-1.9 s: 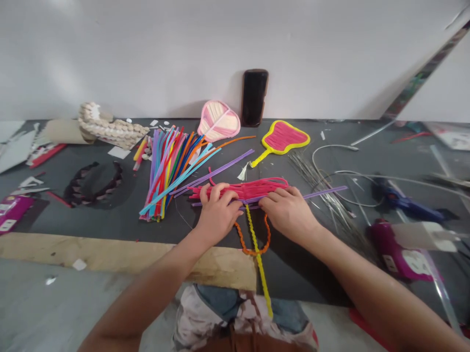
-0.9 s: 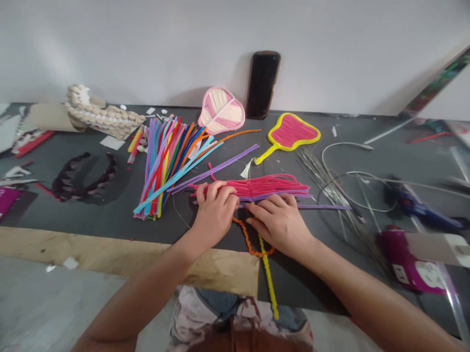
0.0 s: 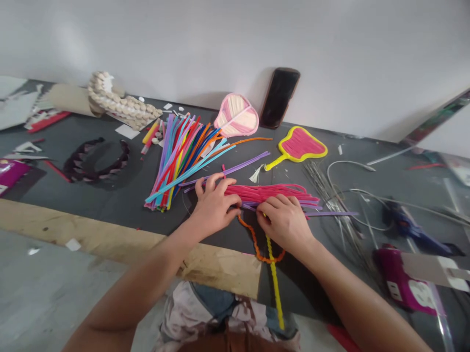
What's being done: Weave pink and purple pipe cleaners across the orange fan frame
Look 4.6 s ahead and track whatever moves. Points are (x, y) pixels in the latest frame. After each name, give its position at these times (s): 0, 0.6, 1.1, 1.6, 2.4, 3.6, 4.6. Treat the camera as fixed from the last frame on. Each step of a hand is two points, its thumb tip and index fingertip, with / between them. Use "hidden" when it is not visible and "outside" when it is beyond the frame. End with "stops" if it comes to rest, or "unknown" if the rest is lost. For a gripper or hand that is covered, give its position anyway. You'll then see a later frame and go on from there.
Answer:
orange fan frame with yellow handle and pink weave: (260, 205) (259, 204) (257, 203) (257, 201) (257, 199) (246, 230) (245, 230)
purple pipe cleaner: (283, 210) (276, 213) (263, 209) (263, 205) (261, 201) (246, 234) (246, 233)
left hand: (238, 209)/(237, 207) (238, 202)/(236, 208) (226, 191)/(226, 186) (247, 203)/(249, 205) (243, 205)/(258, 204) (193, 228)/(194, 217) (189, 227)/(189, 227)
right hand: (260, 209)/(261, 214) (264, 229)/(259, 225) (255, 235)/(253, 231) (268, 207)/(271, 210) (271, 196)/(269, 198) (310, 253)/(305, 237) (268, 243)/(267, 238)

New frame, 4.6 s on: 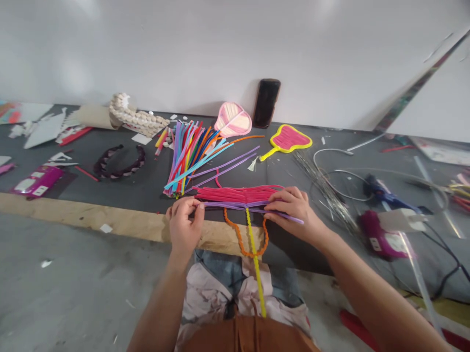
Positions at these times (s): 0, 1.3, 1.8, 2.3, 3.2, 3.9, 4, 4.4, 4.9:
left hand: (200, 204)/(200, 206) (238, 210)/(245, 204) (241, 208)/(248, 206) (239, 204)/(247, 205) (242, 201)/(246, 204) (243, 202)/(245, 204) (242, 201)/(246, 204) (243, 202)/(245, 206) (241, 205)/(244, 207)
right hand: (266, 213)/(265, 210) (263, 203)/(266, 204) (265, 204)/(264, 202) (260, 198)/(261, 200) (251, 202)/(250, 204) (250, 202)/(246, 206) (249, 202)/(246, 205) (250, 203)/(241, 208) (249, 204)/(245, 210)

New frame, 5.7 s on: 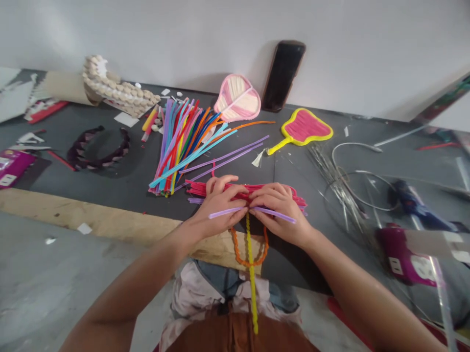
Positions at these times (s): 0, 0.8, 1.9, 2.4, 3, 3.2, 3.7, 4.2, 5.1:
orange fan frame with yellow handle and pink weave: (248, 206) (248, 202) (252, 200) stops
left hand: (248, 207)/(248, 209) (237, 195)/(230, 202) (243, 202)/(248, 205) (243, 203)/(247, 206) (245, 202)/(248, 200) (245, 201)/(248, 200) stops
right hand: (251, 208)/(250, 208) (262, 205)/(260, 211) (263, 205)/(261, 208) (306, 191)/(303, 176) (257, 204)/(253, 203) (255, 202)/(253, 203) (259, 199)/(253, 199) stops

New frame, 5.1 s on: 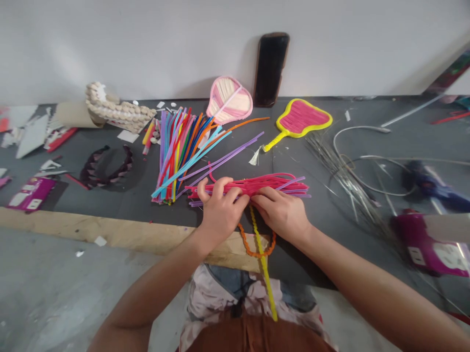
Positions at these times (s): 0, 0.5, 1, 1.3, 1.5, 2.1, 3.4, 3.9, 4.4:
left hand: (245, 199)/(249, 200) (241, 199)/(249, 199) (242, 205)/(249, 203) (244, 207)/(252, 205) (244, 207)/(253, 204) (237, 207)/(246, 201) (255, 221)/(252, 199) stops
right hand: (259, 199)/(253, 200) (261, 201)/(256, 201) (259, 204)/(255, 202) (272, 199)/(264, 200) (282, 192)/(271, 196) (272, 203)/(262, 201) (251, 215)/(250, 193) (252, 214)/(251, 193) (251, 208)/(249, 191)

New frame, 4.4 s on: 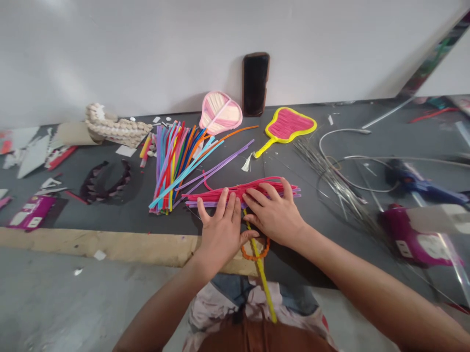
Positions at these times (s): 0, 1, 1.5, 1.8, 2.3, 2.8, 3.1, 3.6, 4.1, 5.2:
purple pipe cleaner: (217, 165) (217, 165) (217, 165) (217, 165) (217, 165) (213, 163) (217, 128) (298, 193) (310, 191) (254, 213)
right hand: (245, 213)/(242, 197) (342, 164)/(319, 153) (315, 171)/(298, 166) (306, 177)/(291, 173) (293, 181)/(284, 178) (290, 180)/(280, 180) (295, 186)/(286, 181) (287, 196)/(271, 196) (277, 201)/(271, 206) (251, 223)/(246, 223)

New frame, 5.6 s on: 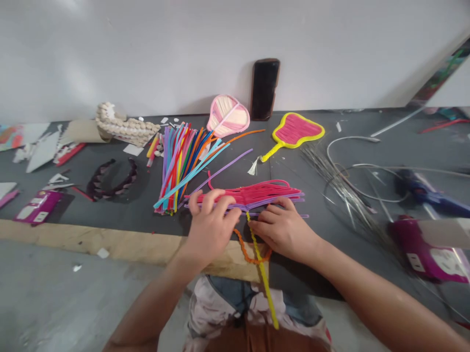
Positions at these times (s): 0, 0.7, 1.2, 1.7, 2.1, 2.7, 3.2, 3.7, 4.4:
left hand: (233, 214)/(234, 215) (242, 215)/(243, 217) (242, 216)/(249, 214) (238, 215)/(249, 213) (240, 217)/(250, 213) (241, 216)/(250, 213) (242, 217)/(250, 213) (239, 212)/(241, 214) (236, 211)/(235, 214)
right hand: (256, 224)/(252, 226) (258, 207)/(262, 213) (262, 206)/(264, 212) (317, 196)/(318, 198) (302, 197)/(306, 202) (276, 199)/(273, 191) (264, 210)/(260, 210) (257, 206)/(257, 209) (258, 207)/(258, 211)

